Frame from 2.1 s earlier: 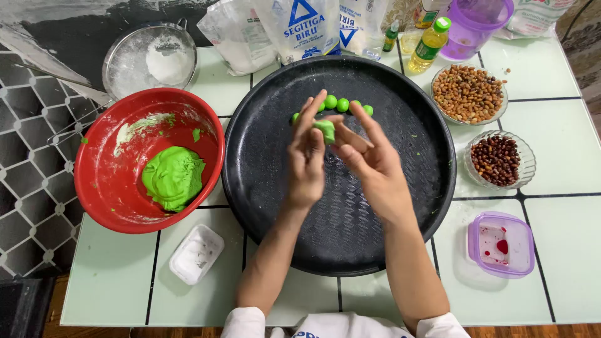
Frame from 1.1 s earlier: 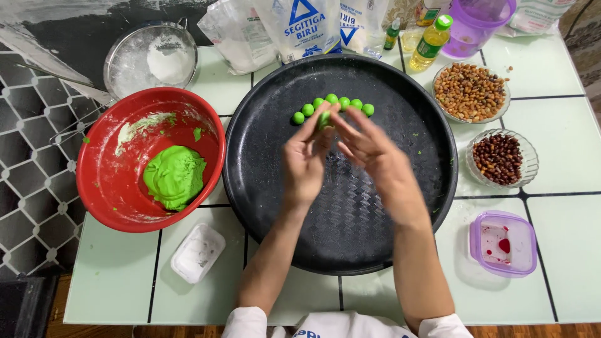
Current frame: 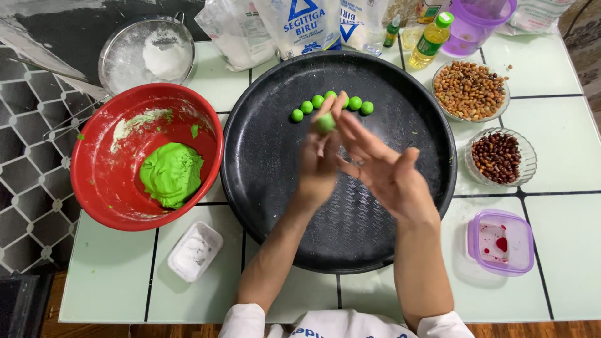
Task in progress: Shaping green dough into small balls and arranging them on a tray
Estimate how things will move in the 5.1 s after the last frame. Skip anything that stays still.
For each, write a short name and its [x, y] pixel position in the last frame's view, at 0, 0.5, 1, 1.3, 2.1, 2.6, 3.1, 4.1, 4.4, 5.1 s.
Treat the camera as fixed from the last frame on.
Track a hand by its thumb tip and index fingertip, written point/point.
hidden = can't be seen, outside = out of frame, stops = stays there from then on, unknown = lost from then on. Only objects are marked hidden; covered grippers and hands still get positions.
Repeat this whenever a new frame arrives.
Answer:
small piece of green dough: [326, 123] [348, 142] [367, 152] [316, 136] [359, 120] [331, 134] [350, 145] [352, 137] [358, 135] [340, 133]
left hand: [339, 129]/[334, 94] [344, 140]/[361, 132] [369, 162]/[388, 143] [289, 132]/[341, 122] [342, 136]/[355, 107] [323, 130]/[343, 99] [330, 131]/[349, 130] [351, 141]/[320, 88] [350, 141]/[356, 120] [329, 132]/[343, 100]
right hand: [420, 149]/[344, 115] [352, 152]/[355, 106] [357, 156]/[364, 106] [363, 161]/[366, 106] [378, 133]/[387, 94] [354, 144]/[360, 101] [356, 146]/[370, 103] [347, 143]/[364, 94] [372, 139]/[383, 95] [340, 148]/[353, 102]

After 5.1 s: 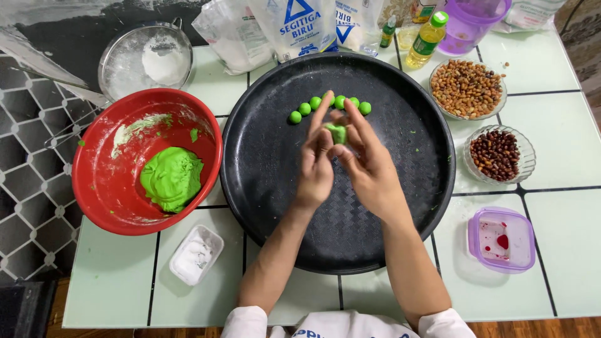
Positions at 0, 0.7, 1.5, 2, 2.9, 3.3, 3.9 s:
small piece of green dough: [336, 133] [334, 121] [344, 137] [317, 128] [322, 121] [351, 138] [354, 129]
left hand: [324, 133]/[339, 101] [341, 141]/[332, 100] [332, 132]/[341, 121] [317, 123]/[332, 112] [319, 130]/[317, 95] [335, 155]/[357, 109] [331, 145]/[360, 112]
right hand: [336, 148]/[348, 102] [340, 157]/[340, 107] [354, 144]/[365, 98] [356, 141]/[359, 99] [351, 173]/[332, 109] [346, 142]/[354, 99] [381, 127]/[375, 98]

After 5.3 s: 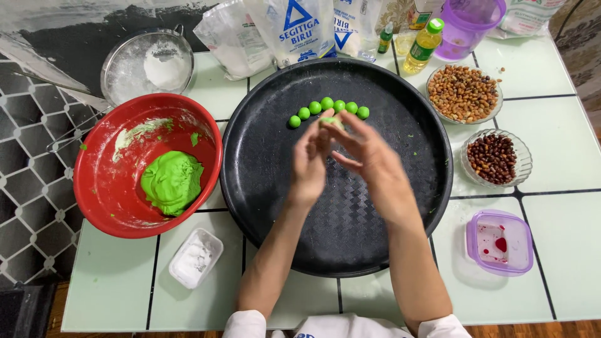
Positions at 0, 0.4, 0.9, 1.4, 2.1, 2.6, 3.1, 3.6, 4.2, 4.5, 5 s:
small piece of green dough: [331, 122] [345, 141] [352, 137] [324, 137] [354, 126] [327, 142] [343, 152] [315, 129] [352, 136] [345, 146] [315, 128]
left hand: [322, 129]/[329, 111] [338, 158]/[357, 121] [333, 140]/[352, 117] [318, 130]/[336, 124] [332, 139]/[350, 107] [311, 133]/[343, 126] [339, 140]/[347, 133] [316, 125]/[311, 104] [326, 143]/[358, 110] [348, 147]/[355, 115] [307, 122]/[316, 105]
right hand: [368, 144]/[344, 113] [350, 145]/[354, 108] [370, 129]/[369, 104] [351, 146]/[354, 111] [371, 129]/[385, 96] [340, 152]/[352, 107] [335, 158]/[346, 114] [351, 154]/[338, 110] [343, 145]/[352, 106] [344, 149]/[358, 113] [362, 161]/[346, 106]

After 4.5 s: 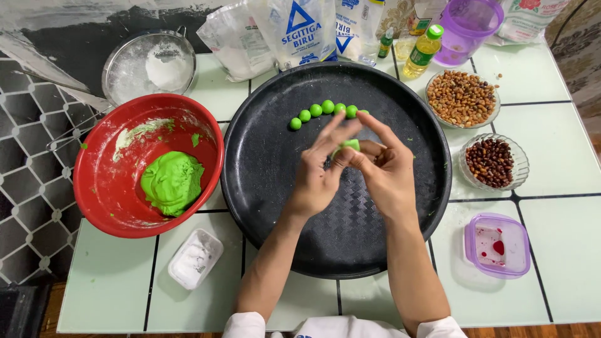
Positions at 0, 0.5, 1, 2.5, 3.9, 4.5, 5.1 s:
small piece of green dough: [348, 147] [319, 130] [345, 142] [356, 125] [312, 130] [355, 155] [330, 134]
left hand: [352, 149]/[359, 117] [311, 123]/[319, 107] [341, 147]/[317, 103] [333, 153]/[349, 107] [308, 127]/[323, 114] [341, 148]/[349, 132] [311, 134]/[339, 109]
right hand: [347, 151]/[361, 115] [367, 162]/[349, 108] [341, 149]/[354, 108] [362, 143]/[371, 100] [371, 143]/[361, 116] [357, 157]/[365, 112] [353, 151]/[369, 104]

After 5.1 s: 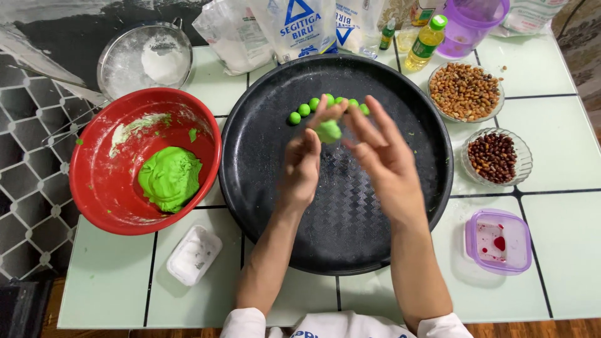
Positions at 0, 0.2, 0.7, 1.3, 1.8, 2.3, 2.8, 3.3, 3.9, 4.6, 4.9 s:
small piece of green dough: [329, 131] [348, 133] [351, 137] [320, 139] [343, 141] [370, 122] [341, 132] [346, 138] [315, 123] [348, 151] [345, 148]
left hand: [309, 130]/[339, 105] [329, 150]/[358, 107] [332, 153]/[356, 108] [291, 128]/[339, 114] [336, 156]/[355, 123] [276, 142]/[353, 107] [286, 138]/[351, 120] [332, 133]/[349, 123] [292, 128]/[319, 102] [345, 142]/[353, 132] [331, 136]/[339, 100]
right hand: [353, 147]/[369, 99] [351, 142]/[368, 100] [357, 139]/[365, 100] [351, 145]/[363, 103] [347, 145]/[353, 107] [370, 131]/[391, 98] [340, 144]/[355, 105] [360, 134]/[366, 103] [362, 137]/[351, 111] [340, 159]/[349, 107] [351, 153]/[345, 104]

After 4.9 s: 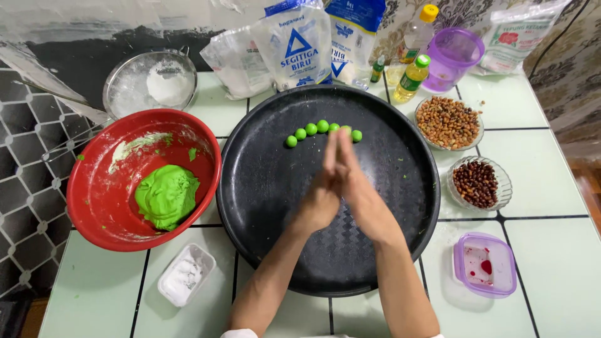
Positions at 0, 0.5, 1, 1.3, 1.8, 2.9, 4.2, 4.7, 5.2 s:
small piece of green dough: [341, 170] [336, 165] [349, 155] [316, 152] [342, 163] [346, 162] [345, 170] [318, 151] [339, 163]
left hand: [329, 158]/[336, 127] [330, 180]/[333, 129] [325, 161]/[352, 138] [317, 149]/[313, 124] [343, 163]/[341, 127] [339, 171]/[320, 121] [343, 162]/[348, 151] [321, 152]/[326, 137] [351, 171]/[347, 132]
right hand: [348, 174]/[342, 130] [337, 173]/[339, 134] [374, 150]/[368, 124] [367, 165]/[360, 125] [339, 172]/[350, 135] [339, 170]/[356, 128] [328, 177]/[340, 132] [405, 153]/[349, 130] [342, 173]/[355, 135]

